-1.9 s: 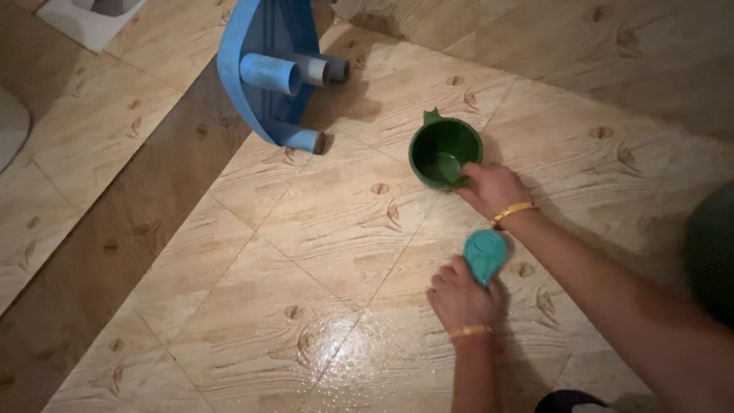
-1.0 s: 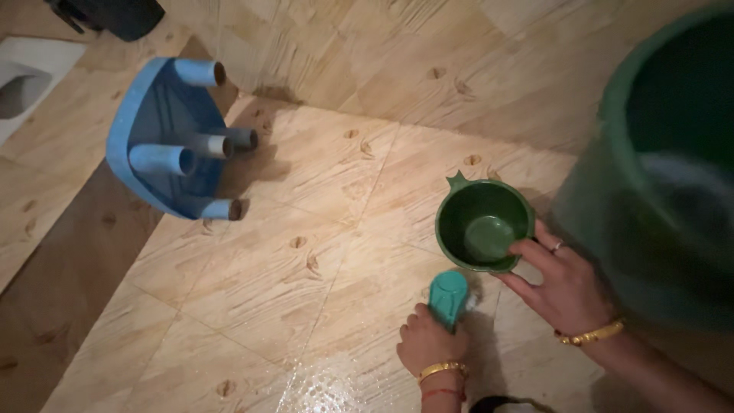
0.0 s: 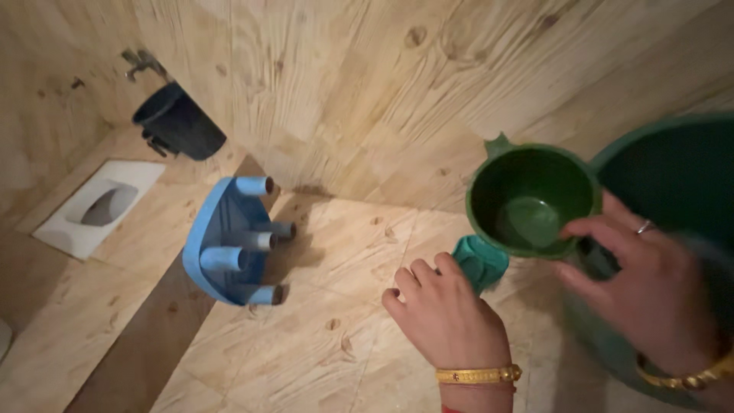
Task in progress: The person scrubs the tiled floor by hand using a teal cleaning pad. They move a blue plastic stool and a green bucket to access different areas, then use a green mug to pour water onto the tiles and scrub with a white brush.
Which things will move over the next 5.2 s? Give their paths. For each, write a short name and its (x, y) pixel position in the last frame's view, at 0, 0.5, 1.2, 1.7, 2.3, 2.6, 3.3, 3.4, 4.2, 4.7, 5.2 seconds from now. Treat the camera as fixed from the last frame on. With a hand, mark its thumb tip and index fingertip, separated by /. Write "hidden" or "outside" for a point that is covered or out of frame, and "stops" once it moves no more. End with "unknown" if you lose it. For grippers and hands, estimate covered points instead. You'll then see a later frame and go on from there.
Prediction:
green plastic mug: (532, 201) (645, 155) (684, 242) (664, 307) hidden hidden (556, 279) (532, 274) (409, 264) (397, 257) (362, 256)
teal scrub brush with white bristles: (477, 266) (534, 198) (570, 267) hidden hidden hidden (501, 219) (472, 222) (332, 231) (324, 224) (310, 196)
large green bucket: (659, 258) (659, 258) (659, 258) (671, 288) (685, 272) (689, 259) (570, 251) (539, 253) (393, 253) (385, 238) (376, 240)
left hand: (461, 301)/(447, 276) (529, 241)/(500, 203) (607, 248)/(592, 244) (579, 275)/(564, 276) (564, 225)/(536, 204) (584, 208)/(559, 206) (474, 218)/(469, 216) (449, 223)/(440, 220) (329, 248)/(308, 235) (302, 227)/(297, 221) (295, 220)/(275, 210)
right hand: (558, 273)/(573, 234) (645, 217)/(680, 184) (684, 255)/(719, 243) (656, 297)/(655, 283) (525, 240)/(519, 231) (548, 224)/(543, 222) (504, 241)/(500, 242) (506, 242)/(504, 241) (400, 242)/(401, 239) (377, 248)/(383, 246) (369, 258)/(365, 237)

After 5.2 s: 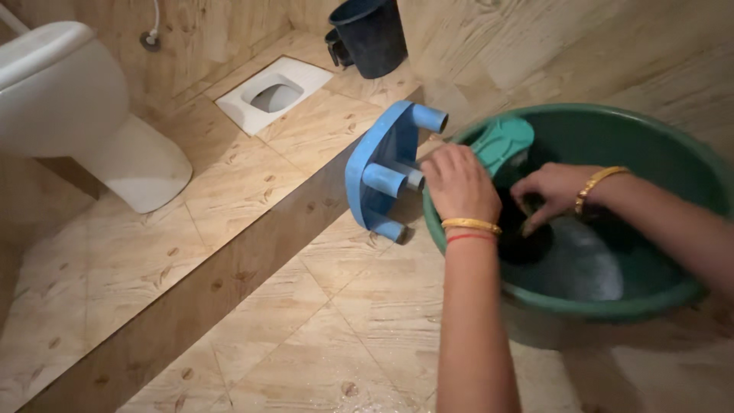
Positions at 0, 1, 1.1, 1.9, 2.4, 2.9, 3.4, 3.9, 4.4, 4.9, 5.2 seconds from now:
green plastic mug: (518, 229) (514, 180) (508, 176) (477, 244) (538, 389) outside outside outside outside outside (712, 339)
teal scrub brush with white bristles: (499, 147) (410, 219) (399, 229) (415, 356) (472, 407) (559, 387) (604, 385) (656, 361) (710, 364) (683, 387) (603, 378)
large green bucket: (576, 220) (582, 235) stops
left hand: (472, 167)/(452, 150) (416, 258)/(375, 226) (406, 269)/(365, 236) (422, 394)/(386, 363) outside/(450, 386) (541, 402)/(525, 362) outside/(597, 363) (662, 399)/(664, 354) (729, 412)/(724, 375) outside/(672, 367) outside/(616, 371)
right hand: (528, 235)/(528, 211) (524, 216)/(553, 191) (518, 217)/(548, 190) (510, 310)/(528, 269) outside outside outside outside outside outside (711, 392)/outside

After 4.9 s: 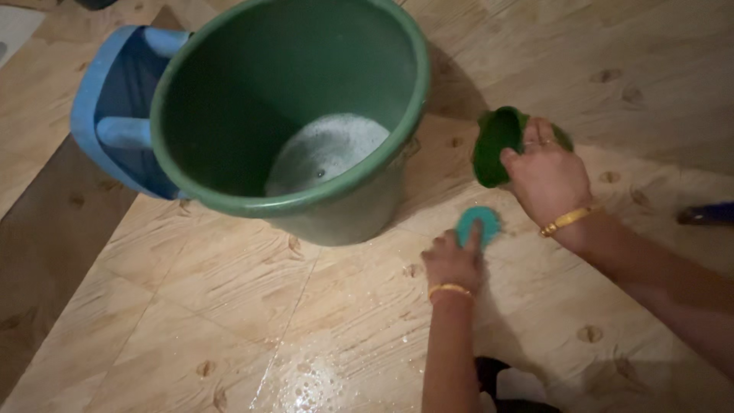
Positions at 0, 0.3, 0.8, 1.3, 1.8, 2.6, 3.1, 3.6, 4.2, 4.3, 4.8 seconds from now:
green plastic mug: (514, 147) (467, 187) (434, 236) (360, 284) (300, 301) (268, 307) (199, 284) (109, 115) (318, 73) (328, 85) (351, 142)
teal scrub brush with white bristles: (475, 231) (423, 252) (413, 303) (409, 344) (399, 353) (309, 349) (225, 348) (72, 269) (233, 191) (249, 179) hidden
left hand: (474, 258)/(466, 219) (434, 283)/(429, 242) (415, 336)/(411, 293) (415, 375)/(412, 331) (420, 364)/(410, 355) (310, 386)/(290, 358) (226, 384)/(202, 363) (119, 316)/(18, 276) (255, 131)/(245, 120) (275, 125)/(279, 128) (315, 164)/(311, 162)
right hand: (508, 178)/(514, 161) (475, 229)/(492, 204) (446, 280)/(463, 251) (387, 325)/(395, 292) (329, 334)/(334, 304) (306, 342)/(308, 312) (246, 328)/(247, 291) (187, 194)/(195, 135) (333, 105)/(350, 68) (345, 114)/(360, 78) (350, 147)/(353, 143)

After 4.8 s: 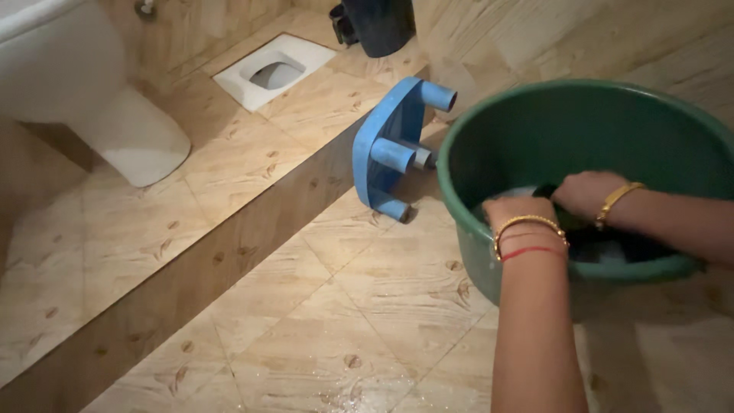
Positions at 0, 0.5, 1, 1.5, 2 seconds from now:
green plastic mug: (564, 210) (555, 208) (544, 199) (533, 190) (568, 172)
left hand: (550, 219)/(540, 215) (535, 220)/(523, 218) (531, 221)/(517, 221) (550, 220)/(524, 210) (556, 205)/(523, 180)
right hand: (564, 215)/(564, 211) (563, 230)/(572, 230) (546, 232)/(549, 228) (540, 206)/(529, 194) (577, 171)/(569, 154)

